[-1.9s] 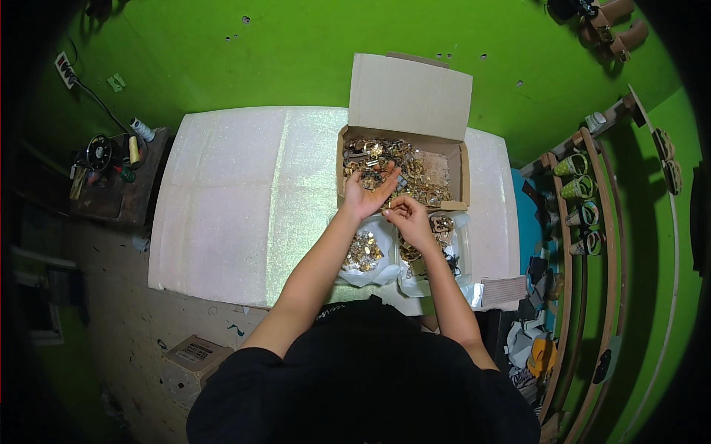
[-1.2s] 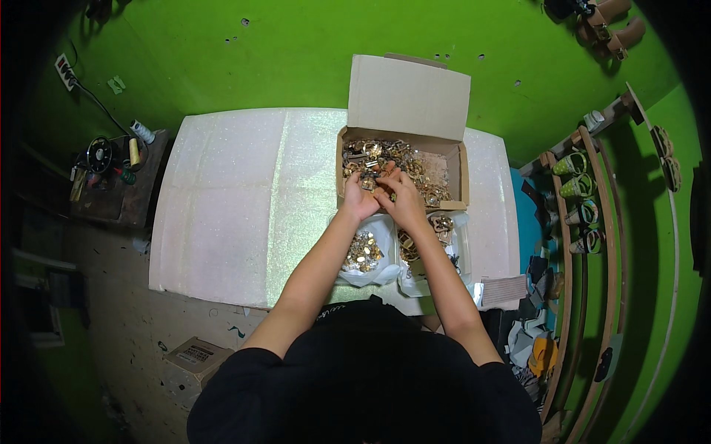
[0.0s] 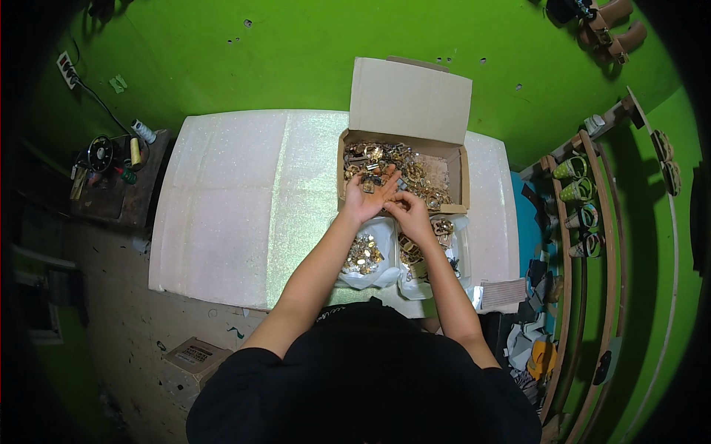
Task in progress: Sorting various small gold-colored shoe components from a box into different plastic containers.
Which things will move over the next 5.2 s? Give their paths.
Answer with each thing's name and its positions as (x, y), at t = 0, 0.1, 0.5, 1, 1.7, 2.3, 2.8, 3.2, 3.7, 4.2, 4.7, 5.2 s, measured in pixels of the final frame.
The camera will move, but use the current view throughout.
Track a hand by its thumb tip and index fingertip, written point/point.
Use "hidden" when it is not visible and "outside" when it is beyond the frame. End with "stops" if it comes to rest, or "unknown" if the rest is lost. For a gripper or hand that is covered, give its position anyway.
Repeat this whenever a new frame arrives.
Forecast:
gold ring buckle: hidden hidden hidden hidden hidden (383, 190) (381, 191) (384, 191) (417, 200) (426, 217) (421, 215) hidden
right hand: (387, 206)/(389, 203) (388, 209)/(389, 204) (385, 236)/(386, 234) (393, 188)/(394, 183) (392, 183)/(394, 183) (399, 183)/(394, 183) (387, 218)/(387, 213) (397, 195)/(397, 187) (416, 199)/(415, 197) (429, 211)/(426, 212) (424, 215)/(424, 208) (381, 186)/(387, 181)

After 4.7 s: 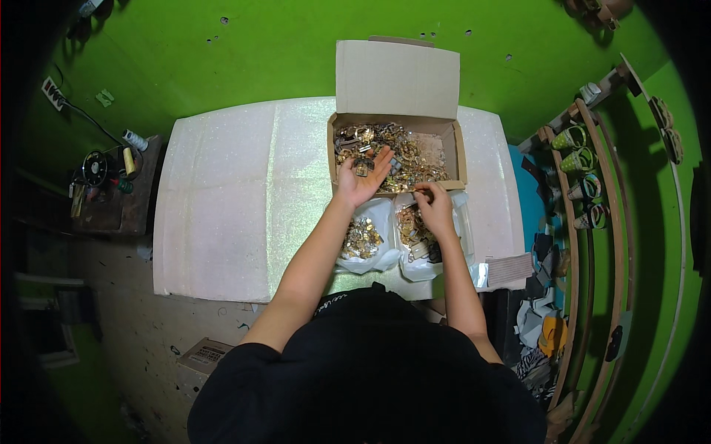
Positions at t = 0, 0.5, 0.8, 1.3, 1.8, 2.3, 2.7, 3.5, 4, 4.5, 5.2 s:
small dark metal buckle: hidden hidden (380, 156) (396, 163) (403, 160) (410, 163) (454, 201) stops
right hand: (420, 194)/(421, 186) (374, 167)/(380, 162) (383, 158)/(387, 157) (399, 160)/(400, 160) (409, 159)/(402, 151) (411, 167)/(407, 156) (456, 200)/(456, 196) (449, 213)/(453, 207) (378, 174)/(378, 167) (381, 175)/(386, 169) (376, 163)/(375, 153)

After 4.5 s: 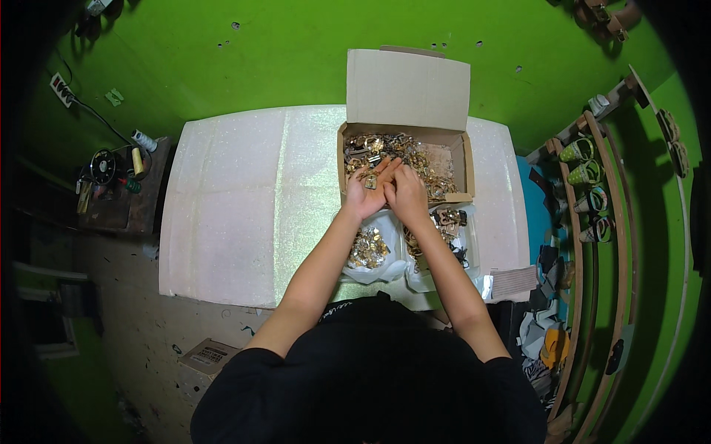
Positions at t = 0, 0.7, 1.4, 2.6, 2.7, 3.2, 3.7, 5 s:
right hand: (389, 185)/(394, 179) (384, 174)/(384, 164) (388, 169)/(389, 166) (451, 218)/(449, 212) (455, 217)/(452, 211) (434, 243)/(434, 239) (432, 256)/(430, 251) (382, 184)/(381, 173)

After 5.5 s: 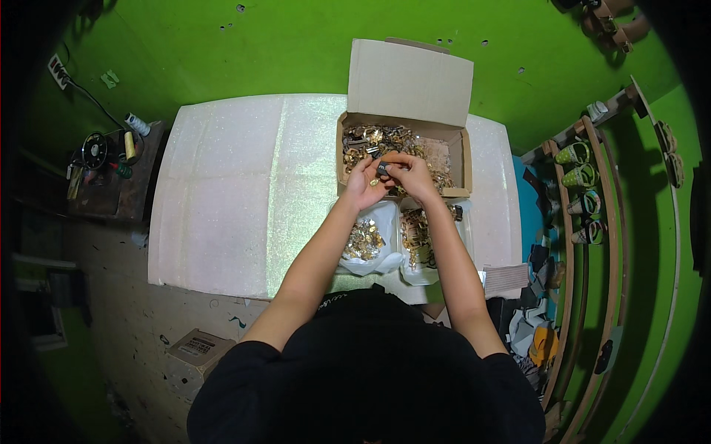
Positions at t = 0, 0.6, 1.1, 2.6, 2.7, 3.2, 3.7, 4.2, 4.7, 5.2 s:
dark ridged metal clasp: (382, 170) (388, 167) (391, 167) (391, 173) (393, 172) (396, 172) (391, 175) stops

